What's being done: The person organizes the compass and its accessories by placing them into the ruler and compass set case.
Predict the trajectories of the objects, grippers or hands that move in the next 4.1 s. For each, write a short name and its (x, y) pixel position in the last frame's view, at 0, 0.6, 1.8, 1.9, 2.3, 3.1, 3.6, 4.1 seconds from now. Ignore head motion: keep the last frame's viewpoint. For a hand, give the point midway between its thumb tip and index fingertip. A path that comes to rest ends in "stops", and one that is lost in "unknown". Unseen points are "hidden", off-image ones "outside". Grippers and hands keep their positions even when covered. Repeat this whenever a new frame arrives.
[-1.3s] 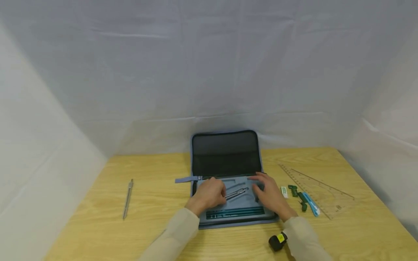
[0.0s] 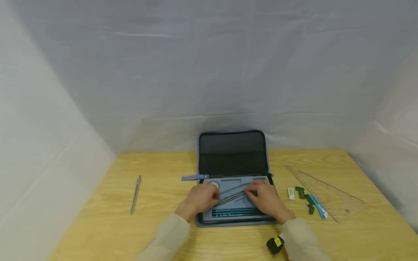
slim silver divider compass: (136, 194) (136, 194) (136, 194) (136, 194) (136, 194) (128, 193) stops
left hand: (212, 198) (212, 199) (166, 187) (161, 188) (143, 190) (128, 203) stops
right hand: (238, 190) (236, 192) (207, 186) (204, 187) (192, 191) (182, 195) (184, 195) (188, 193)

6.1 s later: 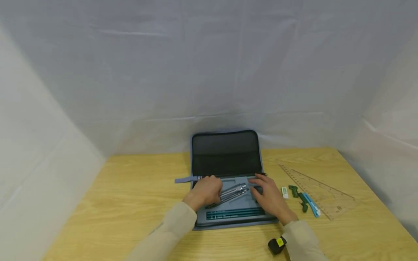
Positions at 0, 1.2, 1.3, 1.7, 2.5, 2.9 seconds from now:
left hand: (211, 195) (204, 195) (204, 196) (205, 198) (208, 183) (216, 183)

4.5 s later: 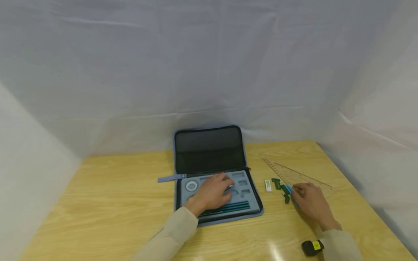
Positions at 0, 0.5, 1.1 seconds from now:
right hand: (285, 187) (288, 197) (288, 196)

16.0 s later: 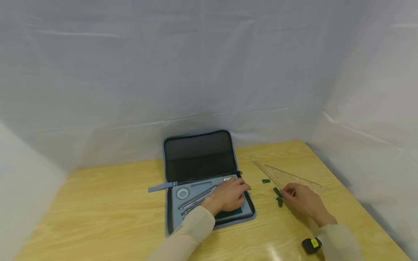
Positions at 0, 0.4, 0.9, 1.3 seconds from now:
green L-shaped compass attachment: (280, 202) (279, 201) (279, 198) (261, 188)
left hand: (241, 190) (241, 191) (234, 189) (222, 187)
right hand: (272, 191) (270, 199) (270, 196) (255, 189)

